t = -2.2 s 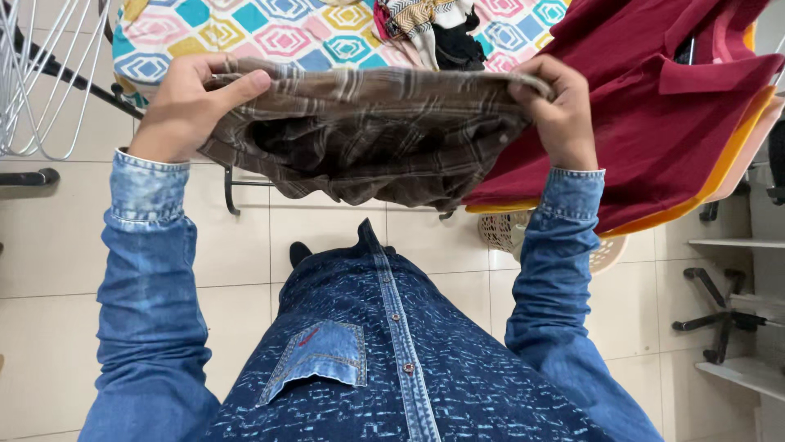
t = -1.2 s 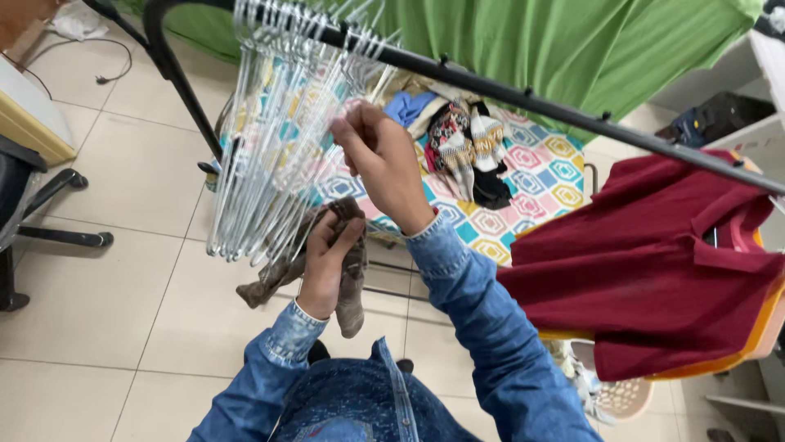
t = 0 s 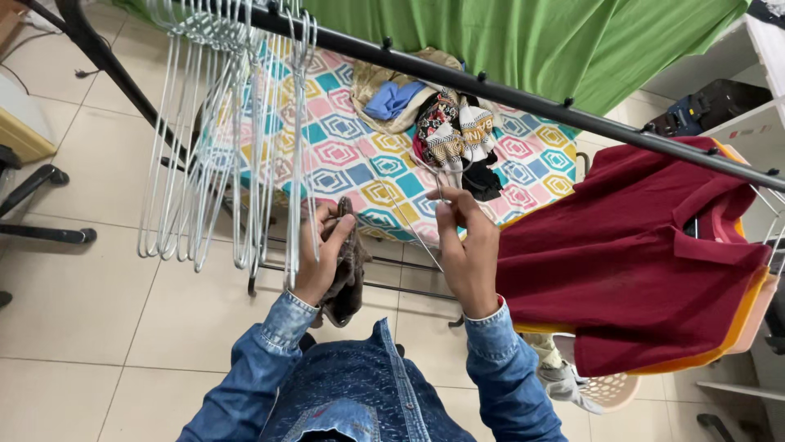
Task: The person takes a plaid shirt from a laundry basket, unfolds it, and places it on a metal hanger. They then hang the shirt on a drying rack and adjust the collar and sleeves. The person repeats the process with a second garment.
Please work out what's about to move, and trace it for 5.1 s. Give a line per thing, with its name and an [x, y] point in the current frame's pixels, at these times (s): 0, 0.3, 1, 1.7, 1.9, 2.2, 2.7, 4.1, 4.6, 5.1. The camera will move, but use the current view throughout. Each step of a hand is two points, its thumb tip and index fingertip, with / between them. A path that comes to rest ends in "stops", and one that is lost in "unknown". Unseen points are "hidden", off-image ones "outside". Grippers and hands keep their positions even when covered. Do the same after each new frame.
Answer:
brown plaid shirt: [343, 268] [323, 250] [319, 236] [346, 251] [352, 245] [377, 235] [418, 216] [406, 279] [400, 274] [401, 269]
metal wire hanger: [423, 215] [456, 233] [411, 269] [400, 273] [410, 274] [435, 265] [471, 282] [374, 281] [356, 264] [391, 267]
left hand: [349, 216]/[350, 215] [321, 198]/[328, 199] [281, 177]/[292, 170] [372, 238]/[373, 229] [396, 262]/[393, 255] [432, 301]/[430, 289] [482, 301]/[482, 266] [345, 285]/[346, 283] [358, 265]/[353, 267] [385, 267]/[381, 265]
right hand: [440, 207]/[435, 196] [485, 262]/[478, 249] [475, 305]/[463, 294] [429, 286]/[420, 280] [428, 285]/[418, 283] [443, 284]/[438, 281] [478, 291]/[480, 293] [480, 227]/[476, 234] [467, 267]/[472, 265] [445, 278]/[458, 250]

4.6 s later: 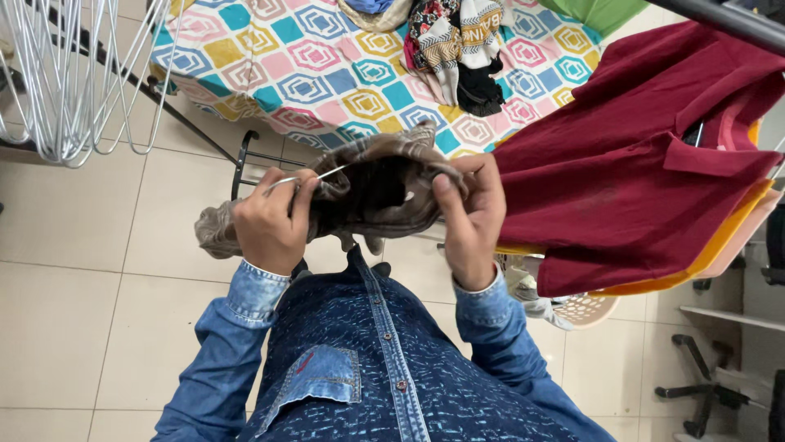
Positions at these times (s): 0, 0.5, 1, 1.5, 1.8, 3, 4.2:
brown plaid shirt: [362, 190] [362, 184] [408, 196] [490, 170] [452, 116] [449, 67] [391, 66]
metal wire hanger: [313, 179] [350, 182] [421, 175] [542, 103] [476, 32] [478, 9] outside
left hand: [314, 180]/[310, 182] [342, 181]/[340, 179] [357, 160]/[357, 140] [472, 37]/[484, 29] outside outside outside
right hand: [436, 183]/[443, 180] [414, 195]/[428, 164] [487, 202]/[500, 198] [621, 130]/[624, 152] [560, 65]/[574, 87] [565, 29]/[552, 39] outside

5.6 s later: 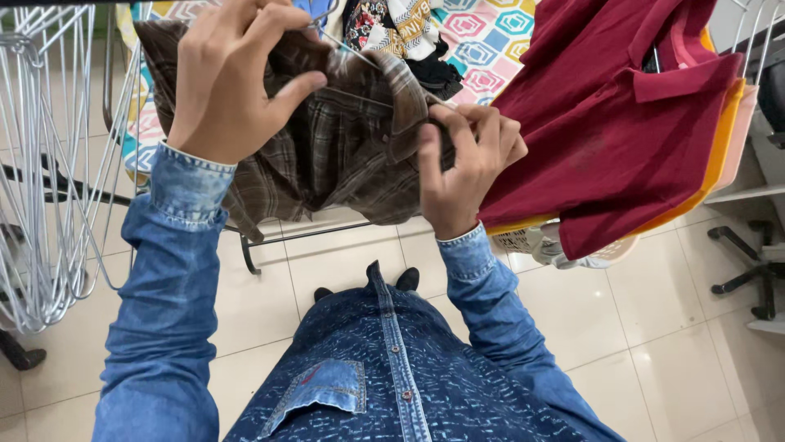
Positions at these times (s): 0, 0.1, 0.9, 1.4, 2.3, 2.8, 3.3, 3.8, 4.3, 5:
brown plaid shirt: [331, 135] [335, 138] [347, 153] [356, 170] [405, 114] [400, 94] [392, 104] [419, 123] [407, 143] [434, 118]
metal wire hanger: [350, 61] [353, 60] [326, 88] [342, 95] [431, 16] [471, 39] stops
left hand: [315, 83]/[293, 34] [323, 75]/[303, 29] [341, 92]/[336, 77] [358, 88]/[361, 71] [336, 46]/[336, 21] [347, 25]/[341, 10] [399, 25]/[376, 17] outside [375, 9]/outside [332, 95]/[334, 73]
right hand: [424, 130]/[434, 116] [385, 131]/[430, 111] [333, 140]/[347, 129] [389, 123]/[396, 108] [481, 75]/[488, 86] [513, 74]/[517, 83] [462, 76]/[475, 63] [499, 90]/[484, 85] [468, 67]/[465, 73] [372, 106]/[380, 59]

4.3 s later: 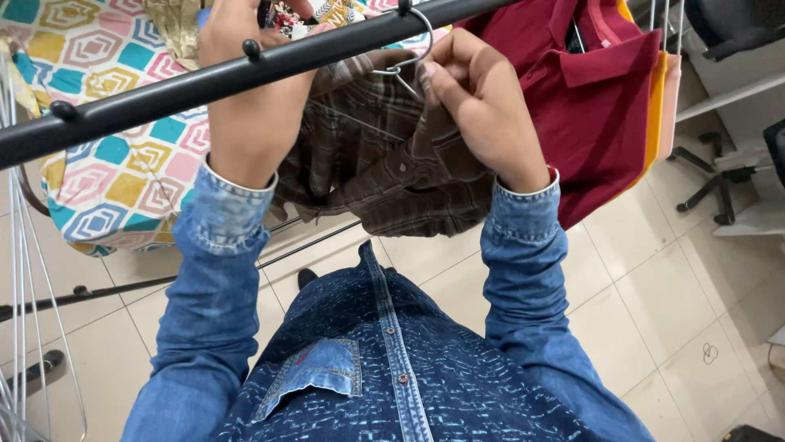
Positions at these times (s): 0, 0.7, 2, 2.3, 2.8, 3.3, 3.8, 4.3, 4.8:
brown plaid shirt: [380, 153] [403, 120] [417, 120] [420, 117] [408, 126] [392, 125] [406, 127] [404, 150] [412, 155]
left hand: [319, 30]/outside [298, 116]/[296, 94] [325, 122]/[289, 86] [320, 108]/[309, 83] [238, 98]/[238, 83] [281, 79]/[272, 67] [322, 100]/[281, 57] [449, 117]/[471, 109] [445, 118]/[465, 105]
right hand: [425, 66]/[423, 72] [339, 122]/[337, 75] [373, 104]/[357, 88] [367, 108]/[346, 90] [371, 127]/[350, 111] [362, 154]/[338, 128] [531, 149]/[555, 131] [498, 181]/[522, 174] [529, 167]/[520, 136]

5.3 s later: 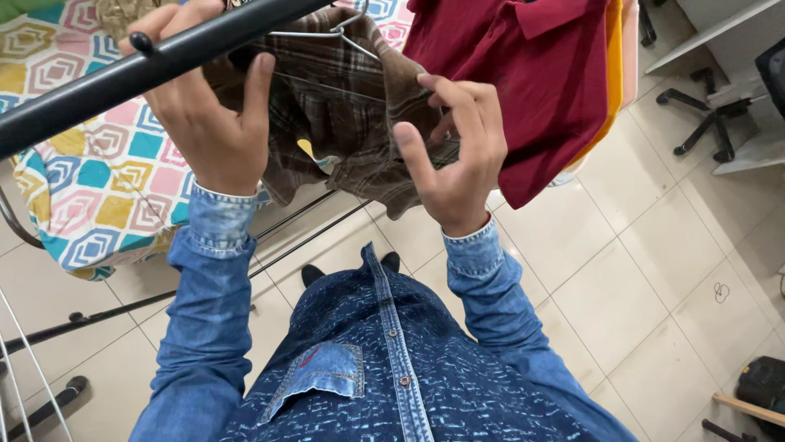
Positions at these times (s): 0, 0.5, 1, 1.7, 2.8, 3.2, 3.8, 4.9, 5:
brown plaid shirt: [337, 117] [333, 120] [367, 128] [375, 134] [373, 156] [371, 164] [390, 163] [372, 159] [372, 159]
left hand: [257, 55]/[211, 22] [291, 71]/[266, 48] [311, 160]/[257, 151] [340, 210]/[334, 192] [349, 229]/[341, 226] [330, 232]/[325, 231] [352, 235]/[345, 233] [353, 228]/[348, 224] [355, 229]/[352, 225]
right hand: [406, 123]/[431, 88] [401, 74]/[411, 64] [371, 193]/[386, 182] [358, 196]/[356, 190] [361, 228]/[357, 223] [370, 236]/[372, 214] [372, 232]/[377, 212] stops

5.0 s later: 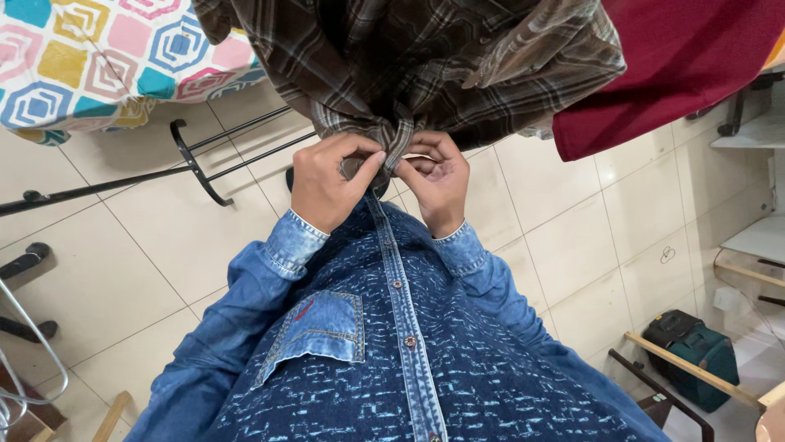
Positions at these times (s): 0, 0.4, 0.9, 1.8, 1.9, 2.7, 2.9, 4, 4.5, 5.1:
brown plaid shirt: [417, 68] [414, 67] [411, 49] [410, 46] [409, 39] [407, 35] [410, 39] [394, 26] [392, 24] [394, 34]
left hand: [380, 154]/[376, 147] [387, 159]/[377, 153] [351, 139]/[351, 132] [371, 149]/[364, 135] [373, 150]/[367, 132] [366, 148]/[356, 143] [369, 153]/[360, 145] [334, 131]/[328, 131] [337, 123]/[337, 129] [346, 131]/[340, 130]
right hand: [398, 160]/[410, 137] [391, 159]/[407, 138] [388, 178]/[400, 155] [389, 159]/[387, 142] [385, 159]/[382, 143] [372, 162]/[381, 153] [376, 159]/[383, 151] [352, 140]/[353, 133] [346, 141]/[360, 132] [367, 141]/[367, 136]

